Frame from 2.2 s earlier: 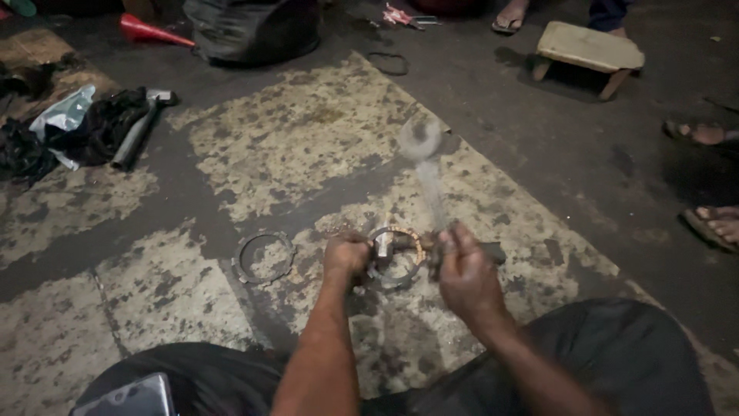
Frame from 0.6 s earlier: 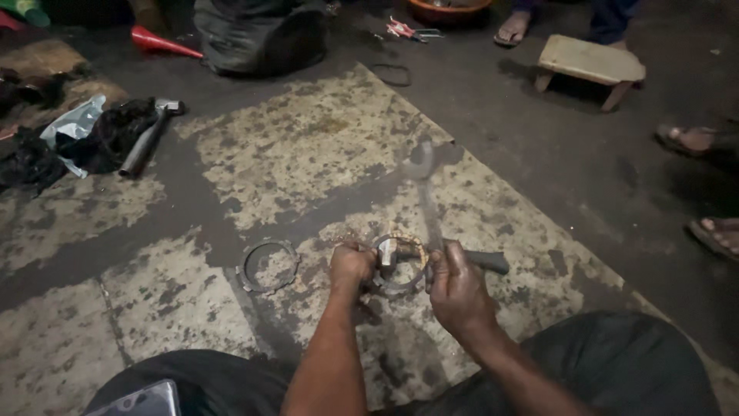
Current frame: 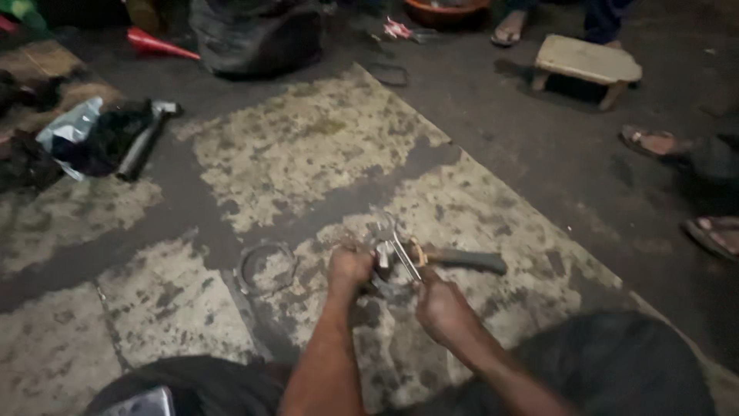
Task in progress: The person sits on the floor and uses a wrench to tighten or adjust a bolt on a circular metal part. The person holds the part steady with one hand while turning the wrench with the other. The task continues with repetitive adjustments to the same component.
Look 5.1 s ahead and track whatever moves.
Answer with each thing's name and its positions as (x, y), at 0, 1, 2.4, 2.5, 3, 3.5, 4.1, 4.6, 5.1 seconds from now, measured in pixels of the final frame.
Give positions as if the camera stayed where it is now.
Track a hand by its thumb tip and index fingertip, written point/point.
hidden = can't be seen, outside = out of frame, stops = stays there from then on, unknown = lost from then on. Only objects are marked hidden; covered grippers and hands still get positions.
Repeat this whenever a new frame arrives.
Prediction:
silver open-end wrench: (406, 259) (426, 217) (408, 252) (419, 217) (417, 212) (401, 258) (417, 218) (427, 217) (403, 251)
right hand: (418, 277)/(418, 261) (424, 268)/(430, 239) (420, 273)/(420, 238) (428, 266)/(437, 224) (428, 272)/(434, 230) (417, 283)/(415, 249) (432, 263)/(434, 229) (432, 272)/(430, 234) (423, 286)/(414, 250)

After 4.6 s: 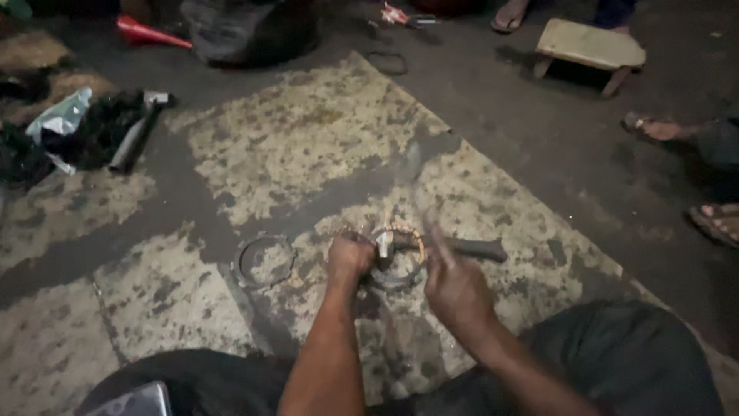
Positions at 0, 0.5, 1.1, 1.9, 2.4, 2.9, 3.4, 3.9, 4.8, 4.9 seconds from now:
silver open-end wrench: (425, 208) (401, 242) (416, 211) (402, 239) (403, 247) (412, 216) (411, 209) (395, 243) (407, 216) (416, 200)
right hand: (430, 263)/(428, 225) (421, 277)/(412, 241) (422, 263)/(424, 230) (428, 279)/(416, 247) (414, 274)/(414, 241) (421, 265)/(425, 227) (417, 263)/(415, 224) (413, 279)/(406, 240) (419, 260)/(416, 224) (427, 259)/(429, 217)

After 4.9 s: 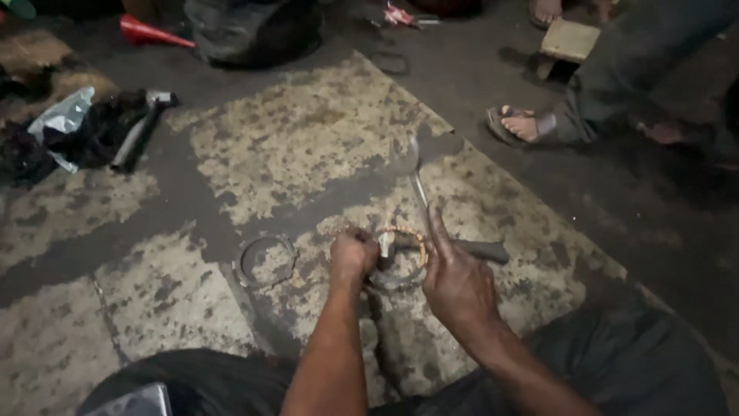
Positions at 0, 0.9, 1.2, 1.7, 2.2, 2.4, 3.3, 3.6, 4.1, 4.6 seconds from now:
silver open-end wrench: (424, 201) (410, 243) (422, 205) (406, 249) (406, 241) (404, 239) (405, 243) (403, 239) (452, 240) (434, 244)
clutch plate ring with copper-colored pads: (396, 258) (396, 257) (397, 254) (396, 256) (396, 261) (396, 259) (388, 249) (382, 246) (396, 253) (394, 259)
left hand: (373, 243)/(367, 241) (374, 244)/(367, 237) (375, 242)/(367, 237) (378, 242)/(369, 239) (374, 242)/(368, 237) (373, 243)/(367, 238) (363, 232)/(358, 224) (362, 226)/(351, 230) (368, 244)/(367, 248) (364, 245)/(364, 241)
right hand: (435, 261)/(437, 219) (421, 279)/(419, 235) (430, 266)/(437, 226) (417, 276)/(419, 234) (421, 260)/(419, 236) (425, 276)/(418, 233) (415, 278)/(411, 234) (410, 265)/(412, 238) (457, 262)/(456, 232) (451, 268)/(442, 243)

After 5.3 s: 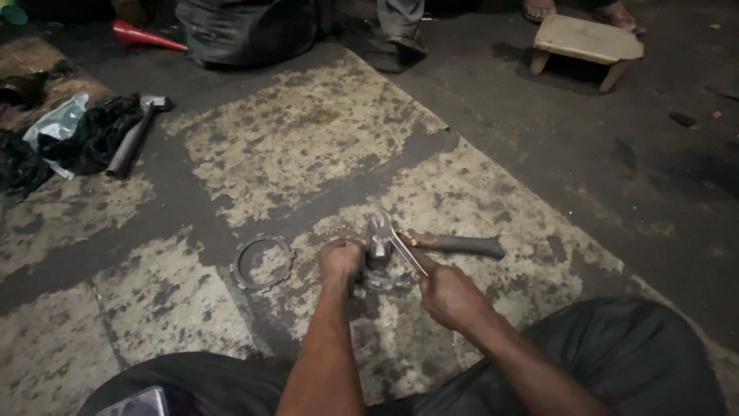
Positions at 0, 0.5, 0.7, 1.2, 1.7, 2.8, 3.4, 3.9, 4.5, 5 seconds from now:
silver open-end wrench: (405, 253) (405, 252) (421, 201) (420, 216) (406, 250) (409, 250) (411, 250) (413, 232) (404, 251) (402, 252)
right hand: (420, 278)/(413, 248) (429, 286)/(413, 245) (436, 247)/(435, 218) (428, 263)/(428, 231) (417, 280)/(410, 230) (431, 282)/(418, 251) (422, 265)/(417, 234) (426, 260)/(432, 229) (416, 274)/(410, 245) (416, 275)/(407, 235)

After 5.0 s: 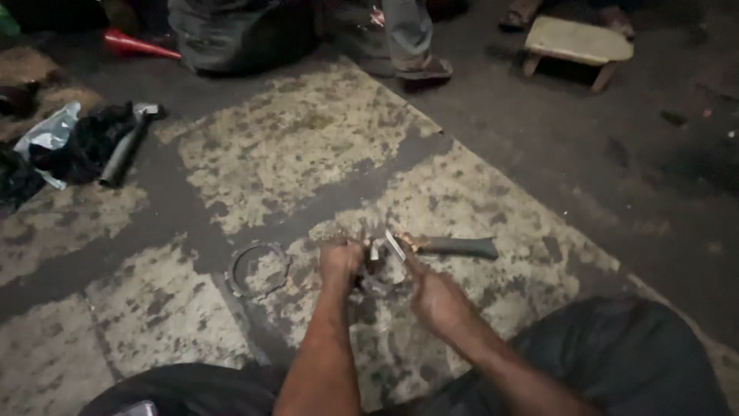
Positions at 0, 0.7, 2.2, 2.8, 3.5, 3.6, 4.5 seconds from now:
silver open-end wrench: (397, 250) (396, 245) (396, 244) (406, 209) (405, 219) (412, 208) (407, 233)
clutch plate ring with copper-colored pads: (387, 263) (389, 256) (386, 252) (385, 255) (390, 256) (391, 249) (387, 256)
right hand: (412, 272)/(401, 233) (411, 274)/(402, 232) (409, 275)/(403, 230) (424, 257)/(425, 221) (422, 261)/(420, 226) (425, 251)/(428, 214) (426, 262)/(424, 233)

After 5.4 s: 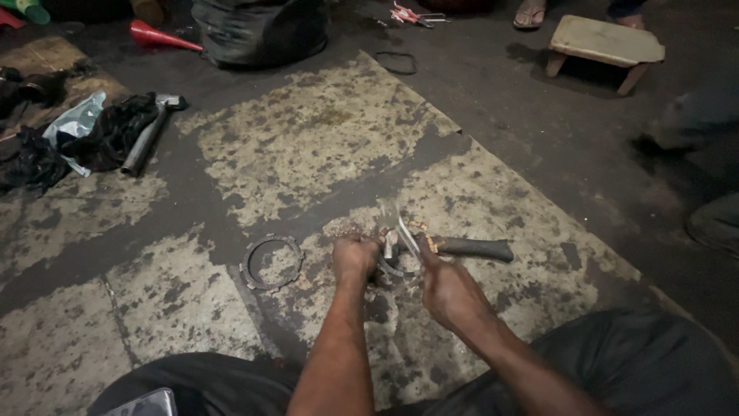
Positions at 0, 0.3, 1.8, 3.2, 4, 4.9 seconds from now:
silver open-end wrench: (409, 240) (407, 243) (410, 245) (405, 233) (407, 248) (411, 223)
right hand: (429, 268)/(426, 245) (424, 275)/(417, 241) (428, 277)/(415, 236) (427, 269)/(419, 236) (420, 279)/(412, 235) (427, 264)/(425, 224)

